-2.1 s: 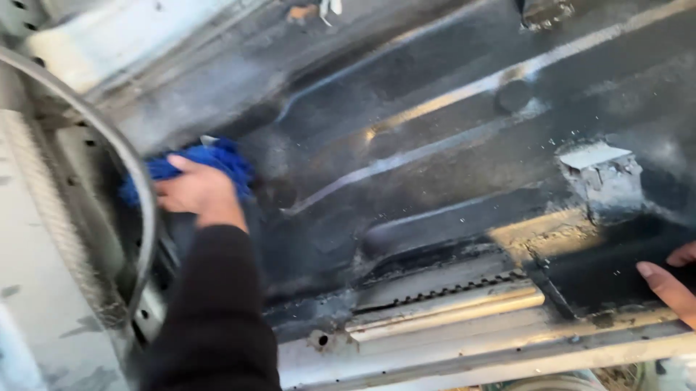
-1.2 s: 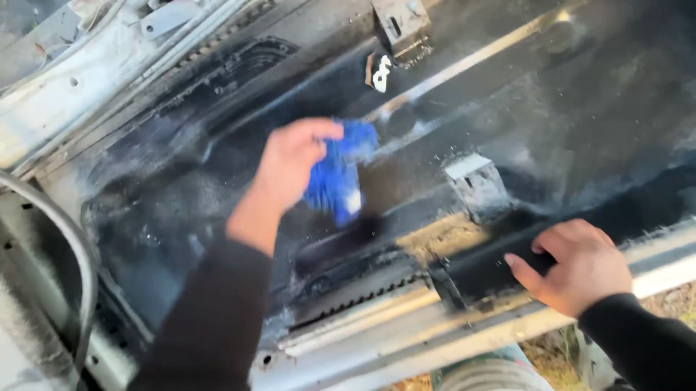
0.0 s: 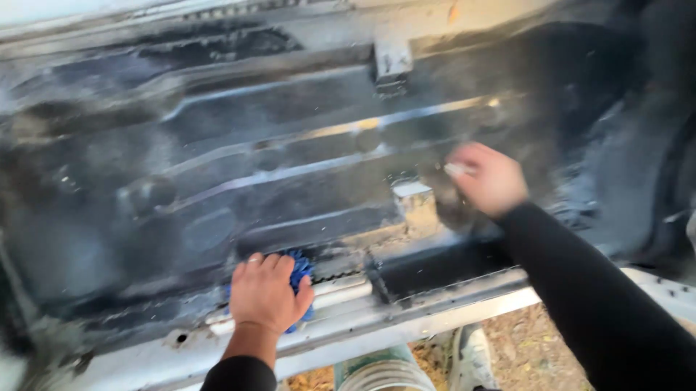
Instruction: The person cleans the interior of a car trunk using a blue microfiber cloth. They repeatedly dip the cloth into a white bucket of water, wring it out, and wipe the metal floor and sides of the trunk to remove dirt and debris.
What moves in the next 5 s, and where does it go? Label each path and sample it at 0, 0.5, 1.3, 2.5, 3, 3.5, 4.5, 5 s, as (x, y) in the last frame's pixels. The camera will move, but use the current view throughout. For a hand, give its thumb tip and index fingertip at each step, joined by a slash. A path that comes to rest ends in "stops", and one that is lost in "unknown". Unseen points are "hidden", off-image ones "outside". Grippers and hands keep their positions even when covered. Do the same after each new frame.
blue microfiber cloth: (288, 285) (283, 286) (290, 274) (287, 288) (292, 281) (297, 273) (440, 335) (523, 329)
left hand: (307, 279)/(291, 273) (298, 282)/(282, 277) (296, 286)/(280, 269) (289, 288)/(276, 279) unknown
right hand: (457, 176)/(455, 170) outside (467, 16)/(449, 5) (522, 312)/(511, 294) (601, 106)/(609, 84) (621, 131)/(610, 129) outside/(494, 389) (527, 351)/(504, 322)

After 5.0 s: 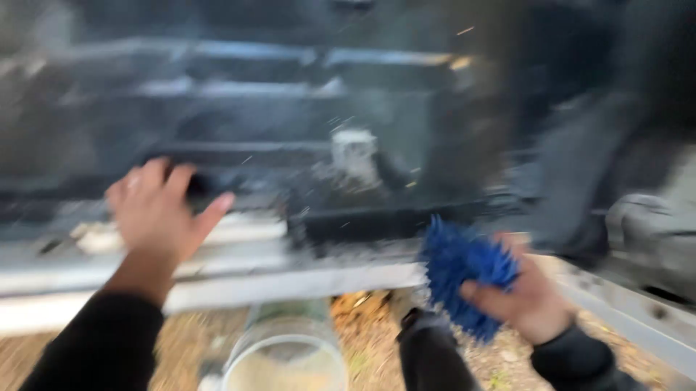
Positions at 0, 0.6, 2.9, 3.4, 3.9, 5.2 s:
blue microfiber cloth: (468, 277) (444, 216) (627, 50) outside outside outside
left hand: (217, 209)/(179, 180) (228, 186)/(207, 154) unknown
right hand: (465, 300)/(450, 266) (440, 216)/(457, 193) (671, 18)/outside outside outside outside

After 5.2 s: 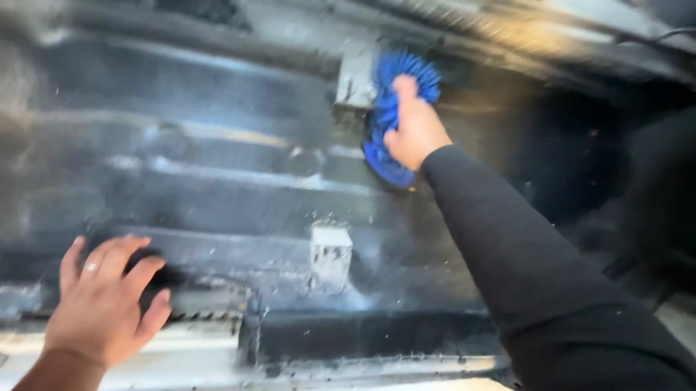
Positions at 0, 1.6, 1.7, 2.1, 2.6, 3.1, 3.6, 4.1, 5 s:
blue microfiber cloth: (397, 114) (551, 182) (610, 148) (456, 277) (330, 211) (426, 188) outside (411, 339) (404, 225)
right hand: (393, 112)/(400, 61) (560, 195)/(546, 168) (606, 161)/(629, 124) (469, 283)/(462, 259) (370, 221)/(357, 194) (436, 219)/(422, 190) outside (418, 346)/(405, 330) (416, 242)/(405, 225)

